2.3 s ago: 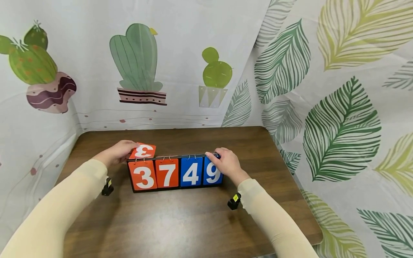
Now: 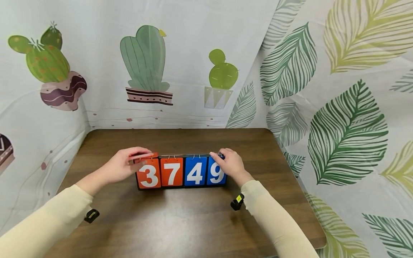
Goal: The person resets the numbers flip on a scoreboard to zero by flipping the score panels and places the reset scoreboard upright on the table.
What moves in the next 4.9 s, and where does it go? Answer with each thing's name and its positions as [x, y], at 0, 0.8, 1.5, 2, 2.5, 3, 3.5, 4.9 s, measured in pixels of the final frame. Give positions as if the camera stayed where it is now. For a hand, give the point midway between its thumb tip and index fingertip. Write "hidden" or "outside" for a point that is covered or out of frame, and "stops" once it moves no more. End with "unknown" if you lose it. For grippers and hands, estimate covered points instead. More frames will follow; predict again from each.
orange number card: [143, 157] [142, 177] [145, 182] [146, 182] [148, 176] stops
left hand: [145, 159] [143, 175] [143, 178] [141, 183] [140, 178] [135, 148] [143, 155] [140, 143]

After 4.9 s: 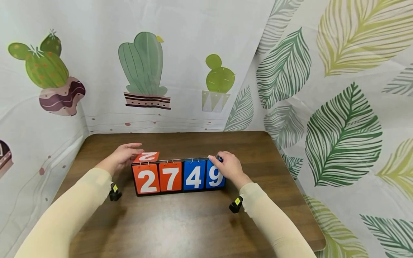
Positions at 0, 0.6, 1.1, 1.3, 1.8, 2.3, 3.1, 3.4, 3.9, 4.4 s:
orange number card: [146, 157] [146, 154] [146, 150] [146, 148] [146, 144] [144, 144] [140, 155] [138, 164] [140, 181] [142, 186]
left hand: [138, 147] [136, 148] [136, 142] [135, 139] [135, 135] [133, 135] [133, 157] [138, 167] [139, 186] [140, 192]

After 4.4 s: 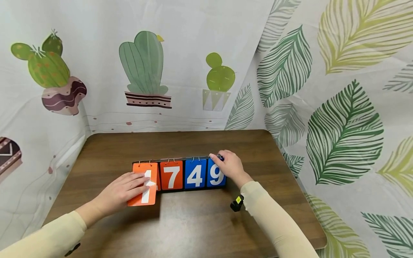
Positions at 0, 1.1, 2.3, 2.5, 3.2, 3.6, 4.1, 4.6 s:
orange number card: hidden hidden hidden hidden hidden [146, 156] [146, 153] [146, 148]
left hand: [141, 190] [147, 165] [144, 160] [144, 160] [144, 158] [140, 151] [139, 143] [135, 138]

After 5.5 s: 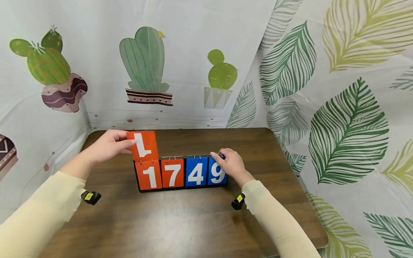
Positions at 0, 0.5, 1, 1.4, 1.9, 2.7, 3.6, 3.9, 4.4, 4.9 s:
orange number card: [143, 145] [137, 161] [143, 179] [148, 181] [149, 175] stops
left hand: [135, 143] [134, 163] [137, 184] [137, 189] [142, 181] [173, 147] [170, 149] [168, 149] [176, 149] [177, 154]

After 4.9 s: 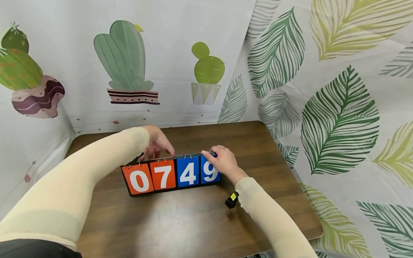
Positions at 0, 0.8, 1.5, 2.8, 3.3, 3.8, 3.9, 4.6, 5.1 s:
orange number card: hidden hidden [164, 154] [158, 143] [156, 141] [159, 149] [160, 152] [162, 175] [164, 180]
left hand: [168, 155] [162, 153] [167, 152] [157, 131] [153, 128] [152, 147] [154, 156] [164, 185] [164, 193]

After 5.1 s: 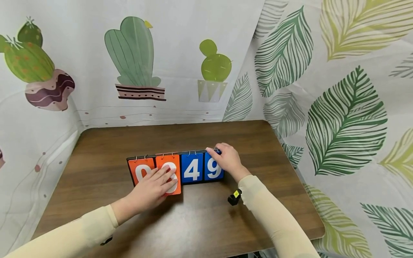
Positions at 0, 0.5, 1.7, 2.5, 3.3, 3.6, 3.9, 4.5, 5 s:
orange number card: hidden hidden hidden [169, 143] [168, 142] [169, 142] [169, 142] [168, 137] [166, 135]
left hand: [168, 188] [177, 162] [171, 150] [164, 138] [163, 133] [166, 133] [166, 131] [163, 124] [159, 120]

